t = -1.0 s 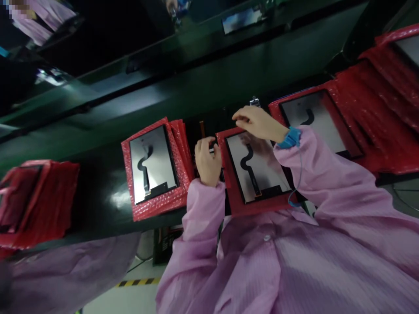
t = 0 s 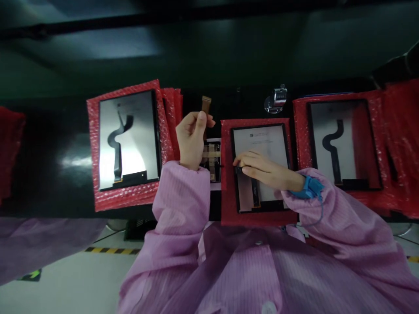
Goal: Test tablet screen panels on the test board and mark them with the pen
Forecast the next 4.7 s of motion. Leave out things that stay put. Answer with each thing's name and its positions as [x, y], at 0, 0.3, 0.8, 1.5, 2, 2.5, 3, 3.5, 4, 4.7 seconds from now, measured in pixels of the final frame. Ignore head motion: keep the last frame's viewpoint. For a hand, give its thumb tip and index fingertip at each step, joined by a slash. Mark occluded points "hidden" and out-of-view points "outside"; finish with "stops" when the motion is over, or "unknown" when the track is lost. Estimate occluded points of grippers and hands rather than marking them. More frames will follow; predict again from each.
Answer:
orange test board flex cable: [205, 112] [216, 120] [233, 148] [231, 156] [231, 156] [231, 156] [232, 156] [231, 156] [233, 155] [214, 156]
left hand: [205, 110]/[211, 120] [217, 118]/[218, 126] [231, 146]/[231, 149] [231, 154]/[231, 158] [232, 156]/[231, 161] [232, 156]/[231, 161] [233, 155]/[231, 160] [235, 157]/[233, 160] [237, 157]/[233, 158] [224, 187]/[224, 180]
right hand: [241, 168]/[245, 175] [241, 171]/[249, 178] [240, 162]/[248, 167] [239, 160]/[244, 165] [239, 160]/[244, 165] [239, 159]/[245, 165] [238, 159]/[244, 165] [238, 160]/[244, 166] [238, 160]/[242, 165] [284, 195]/[288, 177]

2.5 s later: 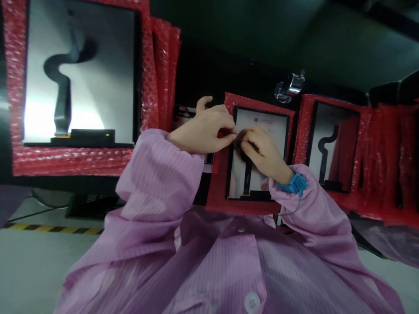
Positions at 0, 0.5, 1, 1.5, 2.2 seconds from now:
orange test board flex cable: [232, 137] [233, 138] [233, 137] [235, 136] [221, 130]
left hand: [234, 138]/[231, 143] [235, 137]/[231, 142] [237, 139]/[232, 143] [239, 139]/[233, 140] [224, 170]/[226, 161]
right hand: [241, 142]/[245, 150] [241, 142]/[245, 150] [241, 143]/[244, 151] [241, 143]/[243, 150] [278, 188]/[283, 171]

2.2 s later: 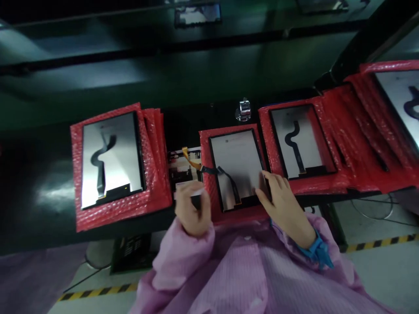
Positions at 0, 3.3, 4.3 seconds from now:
tablet screen panel with black ribbon cable: [239, 169] [189, 172] [208, 143]
left hand: [203, 187]/[201, 179] [160, 183]/[177, 172] [196, 187]/[170, 170]
right hand: [258, 187]/[260, 172] [204, 242]/[199, 210] [217, 200]/[222, 164]

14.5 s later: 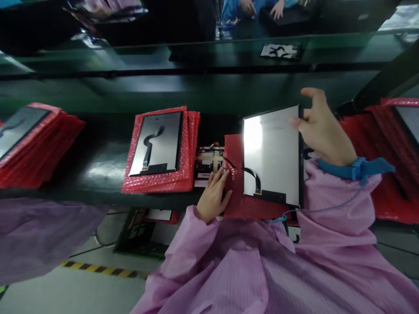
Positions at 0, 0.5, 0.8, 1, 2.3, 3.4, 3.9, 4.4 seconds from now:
orange test board flex cable: [216, 147] [216, 147] [216, 147] [227, 142] [214, 148] [213, 133] stops
left hand: [228, 189]/[229, 170] [232, 192]/[233, 174] [230, 187]/[233, 172] [225, 160]/[228, 146] [223, 159]/[222, 165] [241, 206]/[250, 196] [244, 202]/[249, 194] [264, 209]/[258, 210]

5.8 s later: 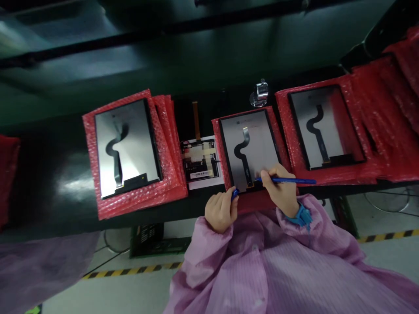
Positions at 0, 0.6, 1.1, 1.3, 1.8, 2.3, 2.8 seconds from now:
blue pen: [287, 181] [284, 183] [280, 182] [284, 182] [292, 197] [291, 215] [284, 194]
blue pen cap: [235, 194] [234, 199] [234, 199] [234, 199] [253, 212] [260, 226] hidden
left hand: [236, 197]/[236, 189] [233, 202]/[235, 192] [234, 202]/[236, 194] [234, 201]/[237, 194] [253, 219]/[260, 209] [262, 230]/[261, 210] [243, 215]/[238, 196]
right hand: [263, 171]/[269, 182] [260, 173]/[269, 184] [258, 173]/[269, 186] [262, 172]/[270, 185] [266, 197]/[276, 207] [269, 209]/[245, 218] [286, 198]/[287, 182]

